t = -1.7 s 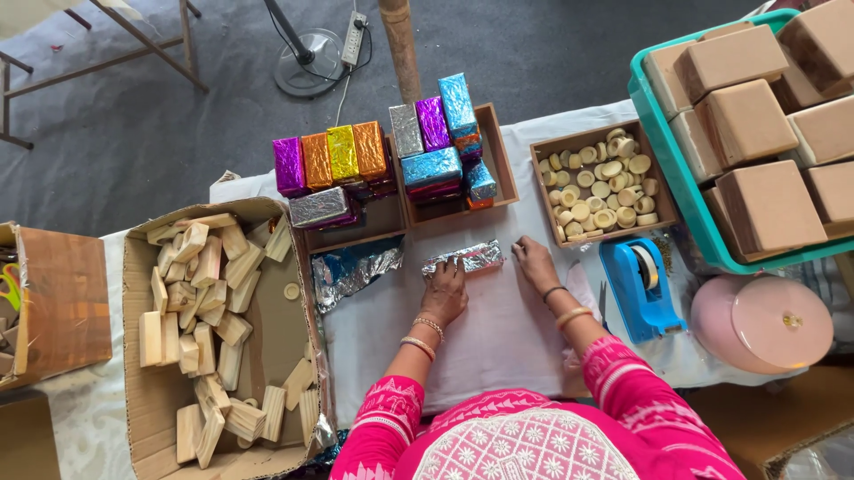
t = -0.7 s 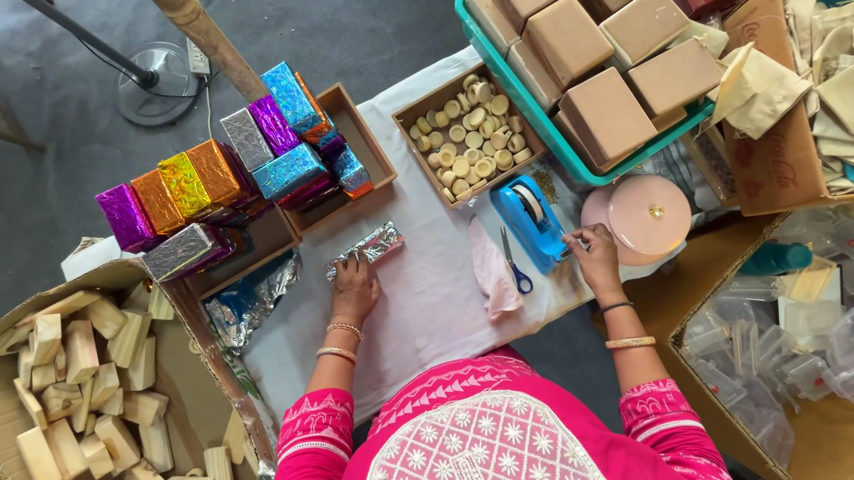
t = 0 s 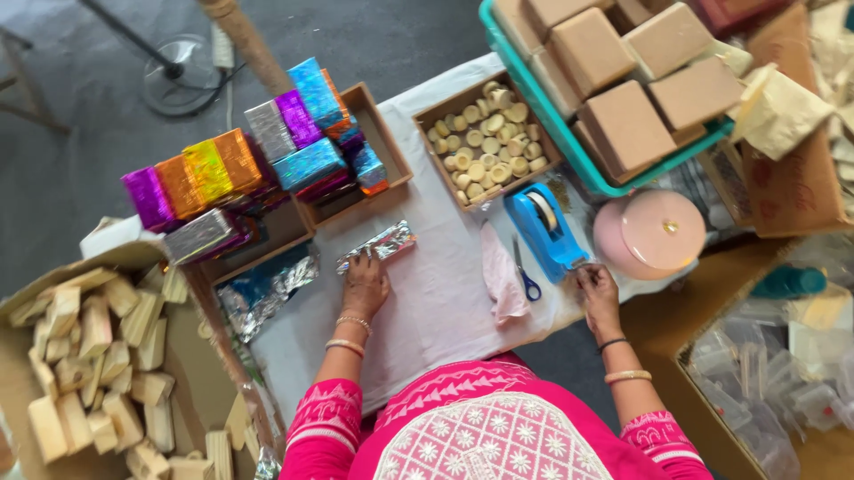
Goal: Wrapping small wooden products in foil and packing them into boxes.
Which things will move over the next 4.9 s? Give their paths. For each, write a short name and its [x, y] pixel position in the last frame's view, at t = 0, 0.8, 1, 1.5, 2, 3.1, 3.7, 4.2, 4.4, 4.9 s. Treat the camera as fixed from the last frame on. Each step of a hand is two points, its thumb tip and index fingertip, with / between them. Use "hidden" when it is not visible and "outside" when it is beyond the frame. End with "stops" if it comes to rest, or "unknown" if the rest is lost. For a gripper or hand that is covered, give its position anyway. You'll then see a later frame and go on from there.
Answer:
silver foil-wrapped wooden block: [378, 247] [367, 256] [362, 259] [360, 259] [363, 256] [380, 249] [385, 240] [384, 250] stops
left hand: [383, 275]/[371, 247] [382, 278]/[372, 252] [381, 281]/[375, 260] [382, 282]/[372, 255] [381, 280]/[370, 251] [378, 268]/[365, 238] [401, 262]/[367, 242] [384, 246]/[376, 239] stops
right hand: [578, 271]/[580, 270] [381, 250]/[387, 243] [373, 240]/[378, 237] [374, 242]/[379, 240] [378, 242]/[385, 223] [419, 244]/[429, 239] [391, 246]/[391, 229] [390, 254]/[379, 232] [387, 246]/[383, 230] [387, 248]/[394, 225]

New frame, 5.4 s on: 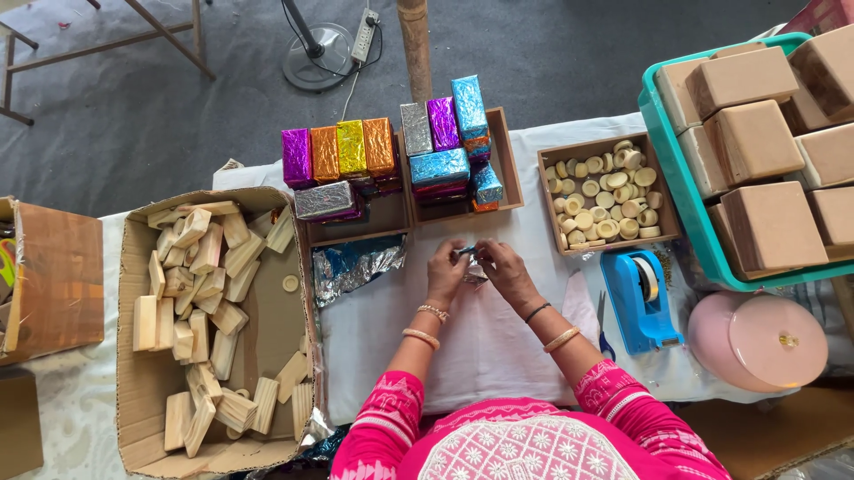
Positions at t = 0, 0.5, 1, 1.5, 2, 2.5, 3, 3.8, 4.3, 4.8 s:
left hand: [468, 254]/[466, 244] [460, 255]/[466, 245] [460, 250]/[458, 236] [467, 260]/[460, 258] [468, 255]/[459, 250] [460, 235]/[463, 231] [466, 261]/[460, 257] [472, 276]/[471, 257] stops

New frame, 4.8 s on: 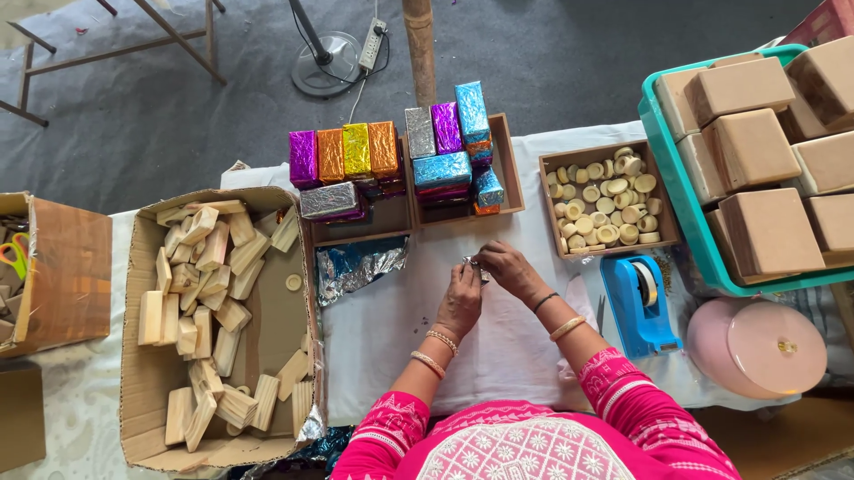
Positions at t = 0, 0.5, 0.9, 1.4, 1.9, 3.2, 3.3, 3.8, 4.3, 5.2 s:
left hand: [477, 285]/[475, 264] [464, 280]/[464, 256] stops
right hand: [481, 262]/[476, 256] [487, 275]/[475, 266] [486, 271]/[483, 266] [658, 321]/[662, 311] [667, 334]/[671, 332] [666, 350]/[667, 350] [666, 350]/[666, 351] [631, 367]/[636, 368] [485, 263]/[489, 263] [470, 260]/[487, 247]

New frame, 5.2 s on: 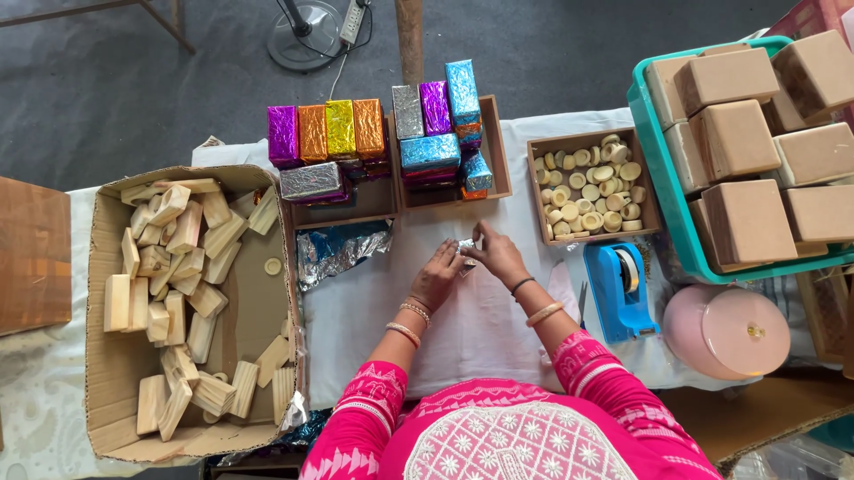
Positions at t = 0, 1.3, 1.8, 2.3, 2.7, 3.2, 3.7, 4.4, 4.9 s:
silver foil-wrapped wooden block: [467, 252] [484, 247] stops
left hand: [455, 262]/[459, 252] [465, 253]/[455, 239] [477, 264]/[476, 238] [488, 261]/[485, 239] [486, 248]/[484, 240] [485, 247]/[483, 244] [476, 243]/[478, 236] [475, 241]/[469, 229] [477, 253]/[472, 251]
right hand: [462, 249]/[479, 236] [487, 268]/[489, 260] [487, 261]/[487, 238] [498, 248]/[499, 236] [496, 248]/[499, 231] [496, 255]/[507, 238] [492, 257]/[494, 246] [489, 254]/[491, 241] [489, 258]/[489, 239]

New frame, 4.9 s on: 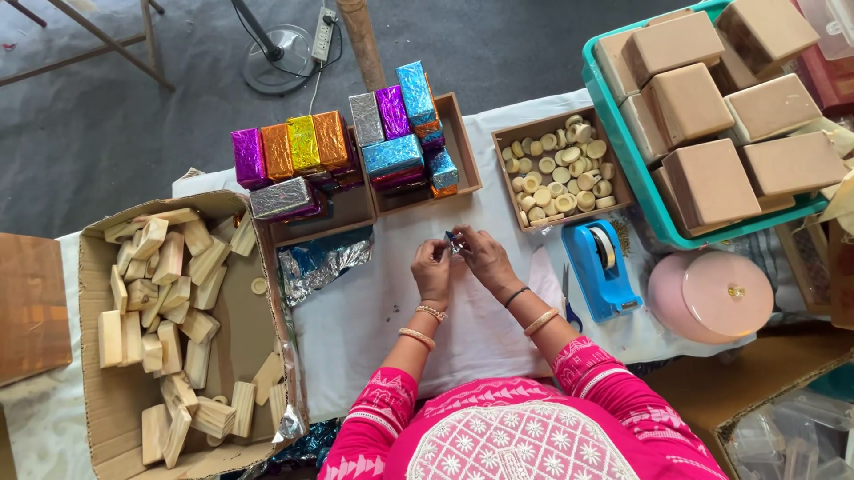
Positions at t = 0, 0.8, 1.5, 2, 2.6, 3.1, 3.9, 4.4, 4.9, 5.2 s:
left hand: [450, 247]/[444, 245] [451, 260]/[456, 246] [449, 263]/[455, 244] [450, 267]/[456, 248] [452, 259]/[459, 241] [452, 262]/[461, 248] [449, 263]/[458, 242] [448, 261]/[458, 241] [446, 263]/[455, 245] [449, 264]/[458, 249]
right hand: [461, 250]/[457, 231] [467, 241]/[462, 229] [460, 232]/[455, 222] [462, 251]/[456, 243] [475, 260]/[460, 248] [532, 258]/[536, 245] [630, 289]/[636, 287] [632, 311]/[642, 307] [606, 329]/[610, 331] [542, 306]/[549, 301]

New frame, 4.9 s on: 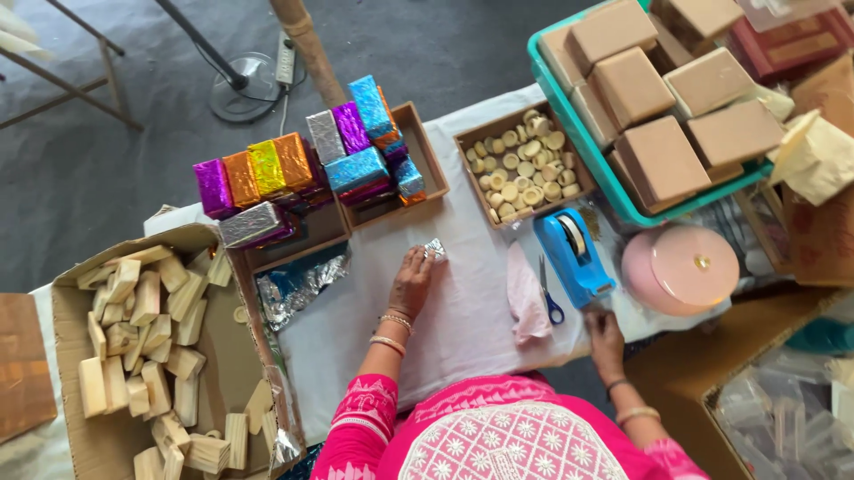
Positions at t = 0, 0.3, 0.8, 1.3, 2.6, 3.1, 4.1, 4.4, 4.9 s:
silver foil-wrapped wooden block: [434, 251] [436, 251] [434, 249] [437, 247] [453, 258] [432, 265] [346, 172] [359, 134] [358, 130]
left hand: [423, 268]/[430, 249] [426, 269]/[433, 253] [431, 266]/[433, 254] [428, 265]/[431, 252] [446, 269]/[436, 250] [435, 277]/[427, 262] [346, 187]/[332, 171] [358, 142]/[343, 135] [358, 138]/[349, 136]
right hand: [588, 315]/[592, 316] [521, 299]/[528, 294] [435, 245]/[440, 242] [436, 249]/[447, 234] [463, 242]/[457, 248] [454, 281]/[452, 254] [464, 278]/[465, 259] stops

